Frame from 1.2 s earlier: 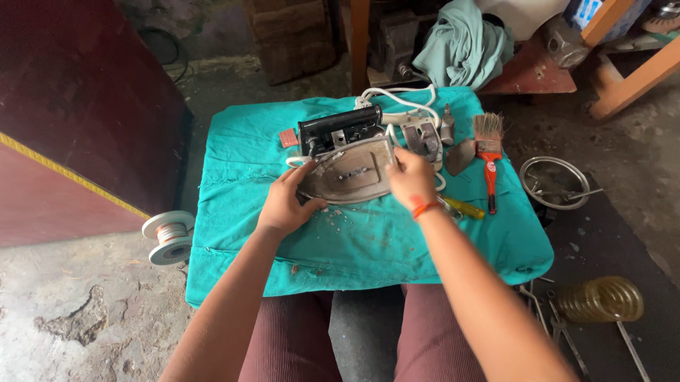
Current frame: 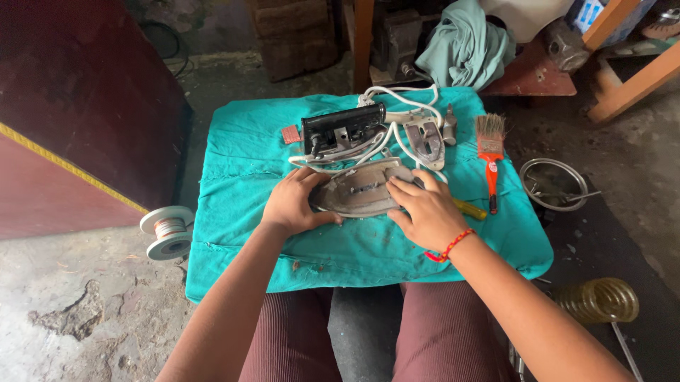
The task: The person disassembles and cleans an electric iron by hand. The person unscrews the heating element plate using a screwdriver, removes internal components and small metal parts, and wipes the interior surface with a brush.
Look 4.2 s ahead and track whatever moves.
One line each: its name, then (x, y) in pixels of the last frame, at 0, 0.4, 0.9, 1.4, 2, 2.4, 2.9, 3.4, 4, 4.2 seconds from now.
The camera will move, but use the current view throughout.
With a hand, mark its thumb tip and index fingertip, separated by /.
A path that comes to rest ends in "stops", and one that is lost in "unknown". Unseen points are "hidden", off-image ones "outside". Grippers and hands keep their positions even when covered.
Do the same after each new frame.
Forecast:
orange-handled paintbrush: (490, 156) (490, 156) (490, 156) (490, 156) (490, 159) (503, 127) (406, 132) (424, 130) (379, 157) (380, 149)
small flat gray-brown plate: hidden (406, 185) (408, 189) (409, 192) (459, 161) stops
right hand: (391, 215)/(391, 185) (388, 227)/(394, 192) (392, 214)/(396, 187) (397, 195)/(398, 179) (501, 189)/(480, 172) (531, 104)/(533, 94) (396, 134)/(406, 126) (411, 131)/(418, 125) (373, 169)/(373, 163) (360, 159)/(367, 157)

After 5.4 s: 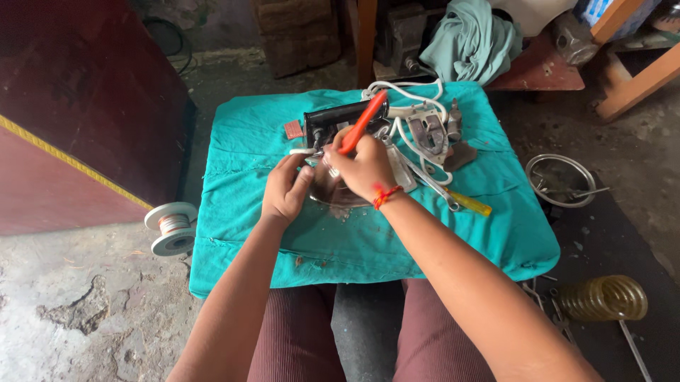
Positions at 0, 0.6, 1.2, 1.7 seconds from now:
orange-handled paintbrush: (346, 146) (353, 154) (386, 146) (384, 162)
left hand: (315, 170)/(311, 151) (306, 164)/(309, 153) (315, 172)/(311, 160) (303, 162)/(310, 159)
right hand: (331, 149)/(337, 149) (341, 162)/(347, 160) (389, 157)/(389, 153) (357, 163)/(365, 166)

